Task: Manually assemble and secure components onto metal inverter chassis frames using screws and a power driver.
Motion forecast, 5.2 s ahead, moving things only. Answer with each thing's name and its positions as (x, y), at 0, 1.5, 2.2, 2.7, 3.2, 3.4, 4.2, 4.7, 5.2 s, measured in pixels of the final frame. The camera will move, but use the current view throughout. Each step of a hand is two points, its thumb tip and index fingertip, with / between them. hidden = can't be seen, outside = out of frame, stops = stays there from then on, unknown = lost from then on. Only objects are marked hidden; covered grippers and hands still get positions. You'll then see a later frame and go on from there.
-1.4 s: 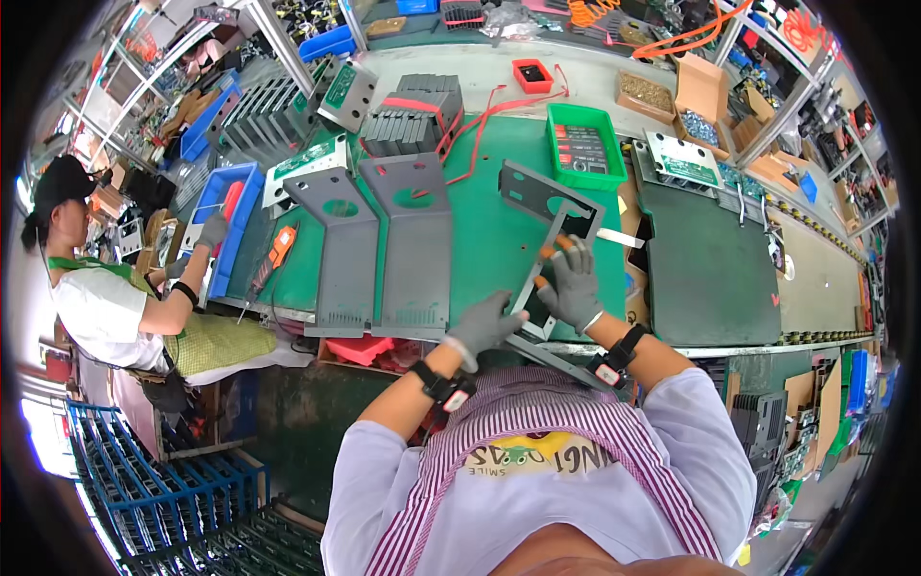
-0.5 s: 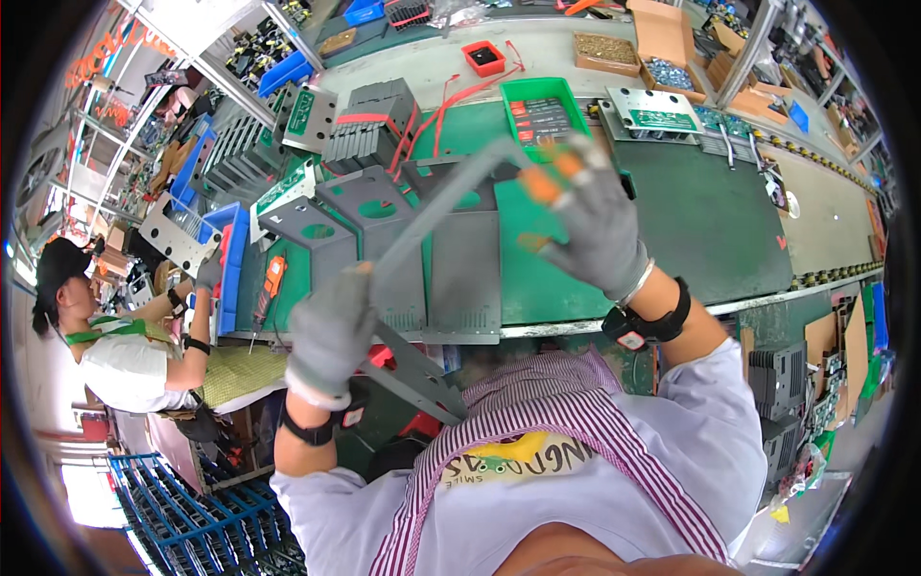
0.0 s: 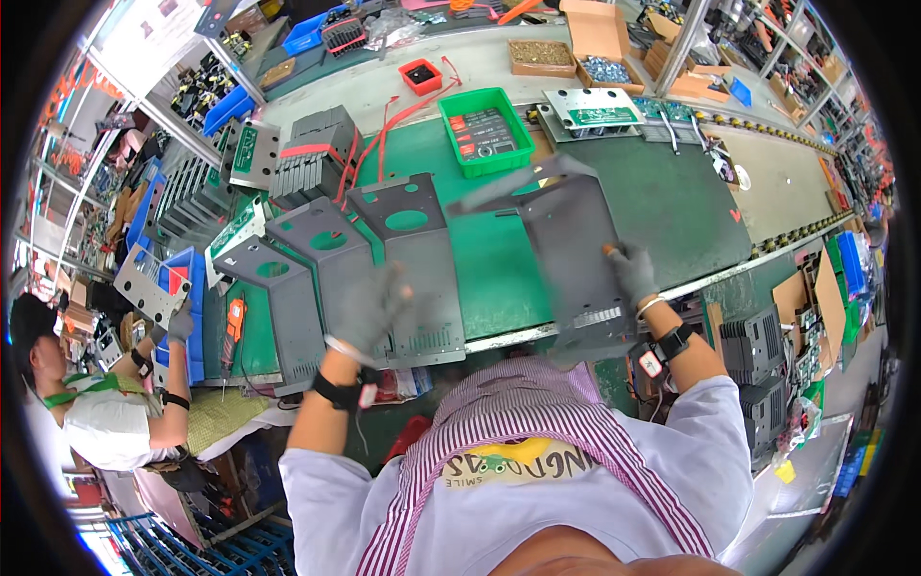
gray metal chassis frame: (573, 252) hidden hidden hidden hidden hidden (494, 245) stops
flat lidded cardboard box: hidden hidden outside outside outside outside outside (436, 574) (492, 331)
left hand: (412, 296)/(398, 266) outside outside outside outside outside outside outside (431, 374)/(432, 341)
right hand: (604, 250)/(608, 246) (480, 529)/(468, 526) outside outside outside outside outside (482, 547)/(433, 512) (596, 326)/(560, 277)

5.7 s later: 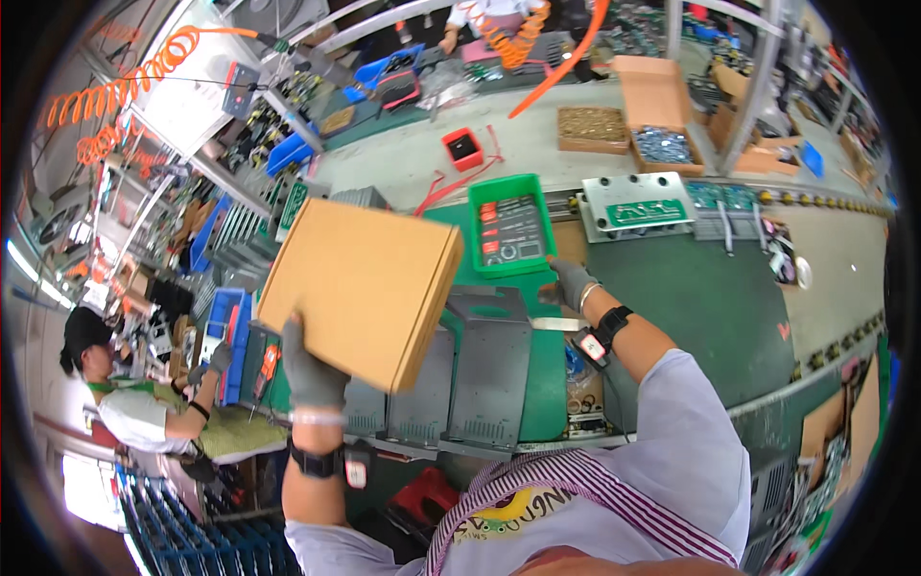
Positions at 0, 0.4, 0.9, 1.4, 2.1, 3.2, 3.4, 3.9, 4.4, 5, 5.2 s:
flat lidded cardboard box: (360, 292) (415, 221) (451, 242) (444, 251) (432, 254) stops
green plastic bin with labels: (511, 226) (527, 196) (533, 182) stops
left hand: (292, 316)/(316, 294) (379, 210)/(382, 214) (420, 222)/(426, 236) (403, 199)/(406, 200) (438, 440)/(427, 432) (470, 449)/(458, 443) stops
right hand: (546, 260)/(545, 264) (552, 229)/(549, 229) (496, 246)/(491, 257) (475, 265)/(484, 224) (477, 268)/(447, 266) (482, 274)/(456, 268) (475, 273)/(452, 252) (474, 274)/(454, 260) (476, 275)/(456, 261) (475, 281)/(458, 266) (477, 288)/(458, 276)

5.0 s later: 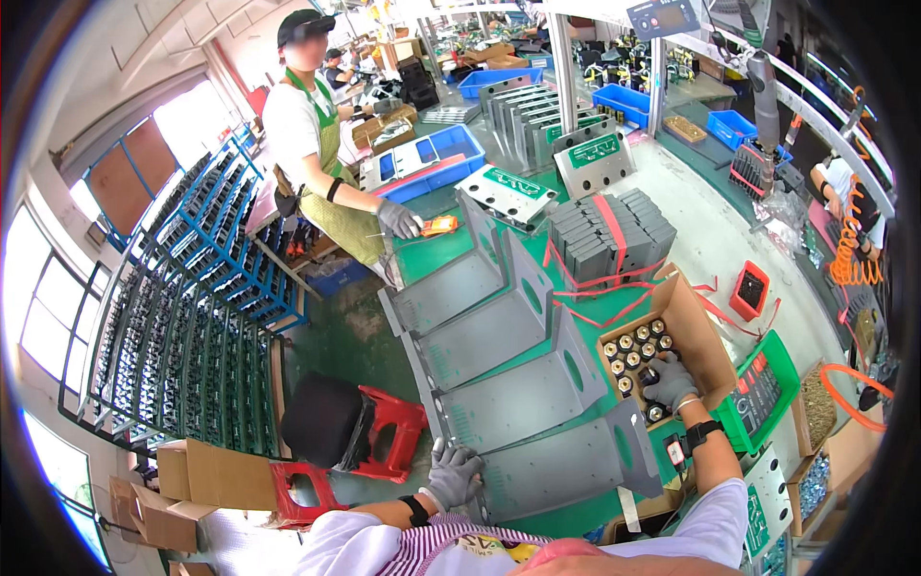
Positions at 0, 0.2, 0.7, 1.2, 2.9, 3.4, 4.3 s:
handful of black and brass terminals: (652, 374) (642, 379) (640, 373) (636, 369) (702, 389) (509, 395) (525, 387)
left hand: (477, 479)/(480, 464) (477, 478)/(479, 464) (477, 477)/(480, 462) (477, 475)/(479, 461) (483, 477)/(484, 463) (460, 481)/(473, 467) (456, 467)/(464, 466)
right hand: (647, 394)/(652, 365) (640, 399)/(642, 371) (628, 397)/(634, 371) (632, 392)/(627, 366) (712, 396)/(701, 367) (505, 407)/(513, 388) (530, 406)/(540, 393)

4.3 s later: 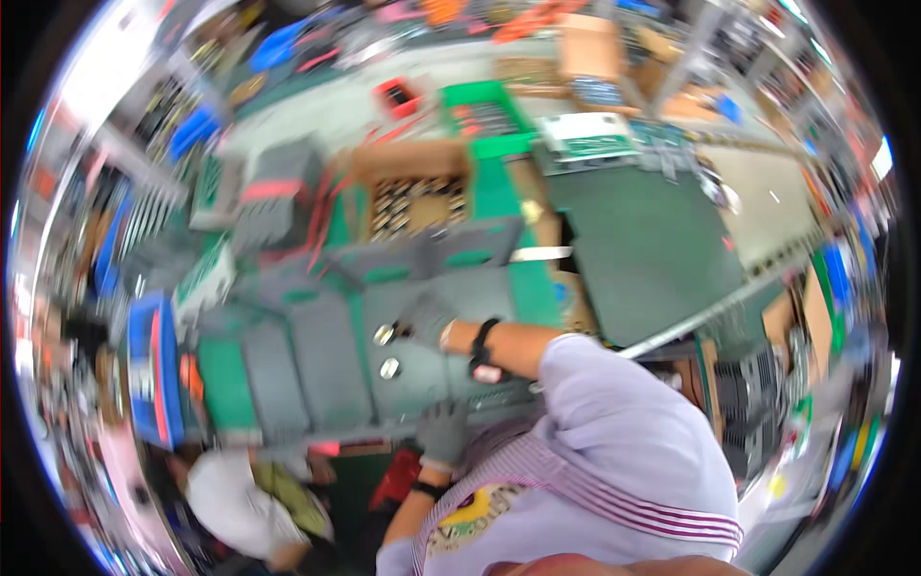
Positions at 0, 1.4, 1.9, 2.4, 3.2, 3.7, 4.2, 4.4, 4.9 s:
handful of black and brass terminals: hidden hidden hidden (393, 216) (408, 216) (408, 214) (405, 193) (409, 157) (339, 348)
left hand: (462, 419)/(461, 411) (468, 427)/(461, 413) (466, 419)/(461, 412) (467, 413)/(466, 406) (468, 411)/(466, 405) (469, 411)/(465, 404) (471, 409)/(467, 397) (470, 405)/(465, 394) (459, 425)/(440, 403)
right hand: (410, 335)/(399, 322) (465, 183)/(443, 171) (397, 225)/(380, 206) (402, 226)/(380, 214) (424, 227)/(403, 217) (424, 222)/(403, 217) (411, 200)/(389, 195) (423, 157)/(386, 147) (338, 353)/(325, 341)

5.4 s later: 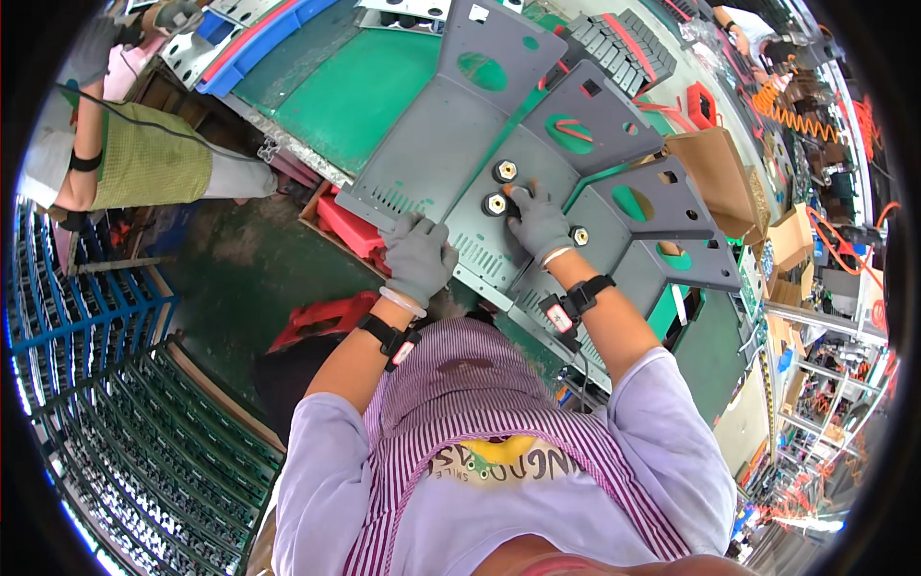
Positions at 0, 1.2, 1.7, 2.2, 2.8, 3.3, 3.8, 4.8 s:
black terminal with brass nut: hidden (440, 157) (398, 172) (374, 183) (400, 192) (350, 225) (356, 198) (352, 201)
left hand: (446, 245)/(440, 234) (422, 186)/(414, 167) (407, 194)/(390, 189) (368, 194)/(384, 173) (390, 188)/(419, 178) (340, 229)/(350, 223) (360, 211)/(359, 209) (355, 208)/(358, 204)
right hand: (519, 215)/(512, 190) (476, 150)/(431, 137) (411, 158)/(419, 156) (380, 177)/(389, 150) (419, 198)/(425, 173) (425, 179)/(417, 168) (375, 190)/(365, 186) (368, 201)/(364, 189)

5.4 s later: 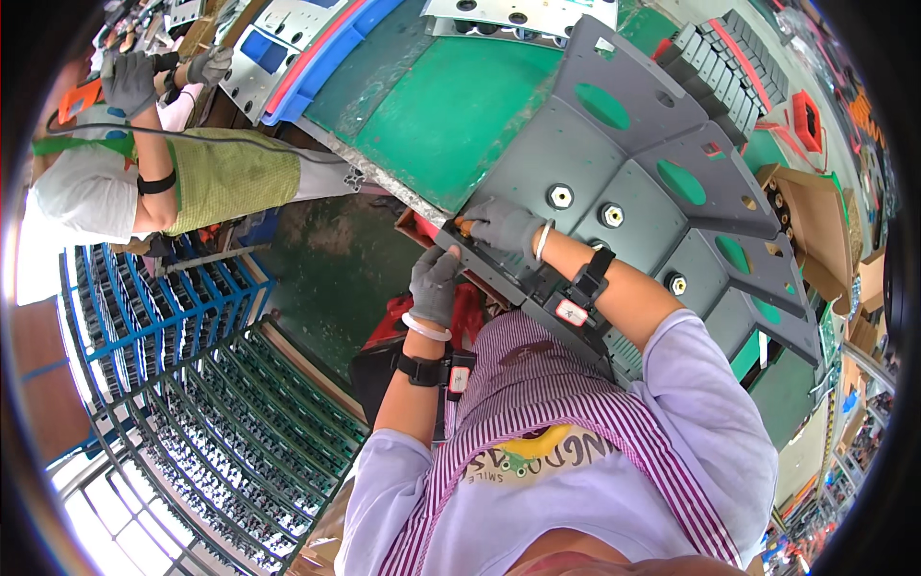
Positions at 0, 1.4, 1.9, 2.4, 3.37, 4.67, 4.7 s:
black terminal with brass nut: (560, 196) (557, 194) (565, 268) (573, 345) (570, 320) (487, 295) (489, 294)
left hand: (452, 248)/(461, 250) (454, 244)/(462, 246) (541, 282)/(540, 266) (554, 352)/(566, 350) (575, 316)/(579, 307) (483, 303)/(489, 298) (487, 301)/(492, 297)
right hand: (470, 228)/(465, 216) (555, 201)/(551, 173) (600, 262)/(555, 235) (574, 323)/(564, 322) (589, 299)/(603, 273) (533, 259)/(522, 248) (529, 259)/(519, 247)

